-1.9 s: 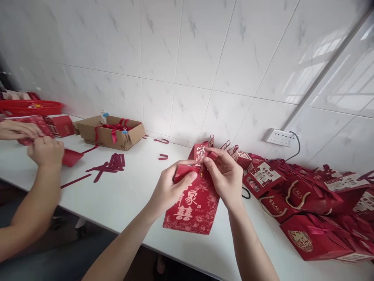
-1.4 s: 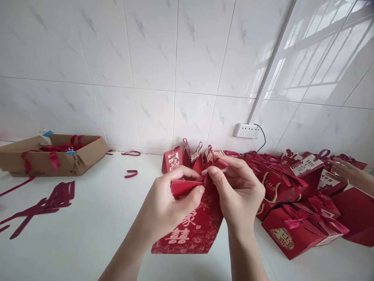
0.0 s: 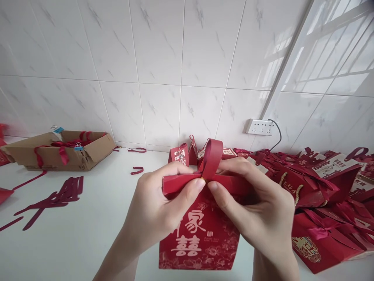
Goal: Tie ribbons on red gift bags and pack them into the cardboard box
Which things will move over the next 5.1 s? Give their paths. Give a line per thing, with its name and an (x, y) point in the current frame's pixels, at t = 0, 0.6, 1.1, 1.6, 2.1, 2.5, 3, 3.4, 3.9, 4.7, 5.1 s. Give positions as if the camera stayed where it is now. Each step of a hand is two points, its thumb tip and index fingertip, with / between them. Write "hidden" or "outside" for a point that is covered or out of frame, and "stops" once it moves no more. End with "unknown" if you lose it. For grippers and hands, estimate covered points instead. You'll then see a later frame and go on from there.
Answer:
red floral gift bag with loop handle: (200, 225) (206, 214) (204, 220) (212, 224) (223, 222) (226, 225) (223, 229) (220, 225) (220, 228) stops
left hand: (200, 181)/(199, 186) (203, 169)/(203, 180) (200, 173)/(184, 200) (200, 175)/(197, 188) (205, 185)/(209, 194) (213, 182)/(211, 184) (213, 187)/(207, 197) (215, 188)/(214, 201) (208, 183)/(206, 193) (205, 181)/(205, 192) (208, 185)/(206, 193)
right hand: (212, 182)/(214, 170) (215, 177)/(214, 163) (211, 183)/(228, 183) (214, 189)/(231, 180) (218, 192)/(243, 178) (226, 180)/(247, 168) (224, 186)/(223, 163) (225, 170)/(229, 178) (235, 175)/(225, 173) (224, 184)/(235, 176) (226, 181)/(248, 181)

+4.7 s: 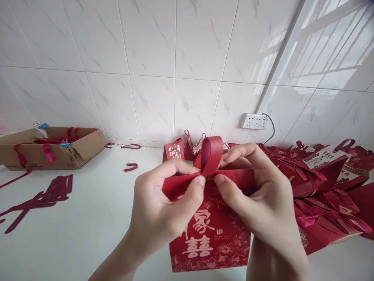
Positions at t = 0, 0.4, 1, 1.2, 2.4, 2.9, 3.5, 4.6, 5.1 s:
red floral gift bag with loop handle: (209, 223) (209, 224) (208, 231) (210, 226) (203, 212) (200, 219) (206, 214) (188, 158) (183, 150)
left hand: (196, 175)/(196, 187) (199, 179)/(197, 187) (193, 159)/(188, 173) (195, 160)/(196, 162) (196, 159)/(188, 176) (194, 159)/(185, 176) (195, 169)/(193, 176) (158, 138)/(173, 148) (191, 174)/(166, 119)
right hand: (216, 177)/(227, 169) (217, 174)/(240, 173) (201, 181)/(213, 173) (206, 176)/(216, 166) (202, 168)/(204, 154) (196, 172)/(201, 154) (205, 166)/(210, 149) (213, 142)/(213, 138) (197, 149)/(187, 145)

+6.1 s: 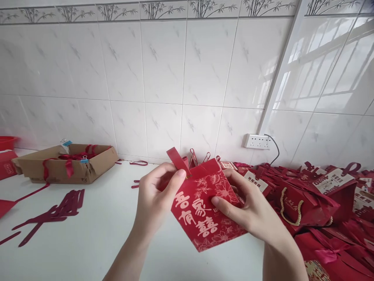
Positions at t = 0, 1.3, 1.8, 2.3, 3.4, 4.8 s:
red floral gift bag with loop handle: (206, 205) (219, 204) (208, 218) (205, 241) outside (202, 224)
left hand: (183, 172)/(183, 180) (175, 171)/(180, 170) (178, 165)/(179, 170) (215, 196)/(210, 202) (233, 239)/(225, 240) (203, 185)/(194, 191)
right hand: (213, 196)/(212, 185) (241, 219)/(238, 187) (227, 220)/(221, 191) (212, 187)/(211, 185) (244, 171)/(247, 178) (213, 195)/(211, 191)

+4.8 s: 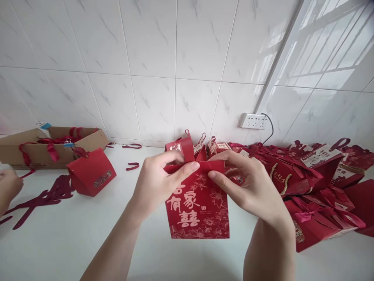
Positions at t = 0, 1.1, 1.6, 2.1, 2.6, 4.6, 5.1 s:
red floral gift bag with loop handle: (197, 201) (198, 209) (194, 209) (179, 261) outside hidden outside
left hand: (198, 163)/(189, 170) (190, 155)/(183, 167) (186, 154)/(191, 158) (84, 268)/(111, 209) unknown
right hand: (209, 173)/(207, 169) (207, 168)/(202, 166) (207, 166)/(202, 166) (201, 204)/(198, 190) outside/(290, 259) unknown

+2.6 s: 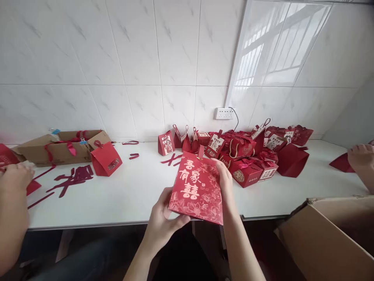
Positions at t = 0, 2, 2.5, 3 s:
red floral gift bag with loop handle: (197, 188) (183, 221) (203, 212) (220, 205)
left hand: (190, 214)/(183, 192) (174, 205)/(178, 191) (154, 191)/(148, 178) (191, 201)/(194, 186)

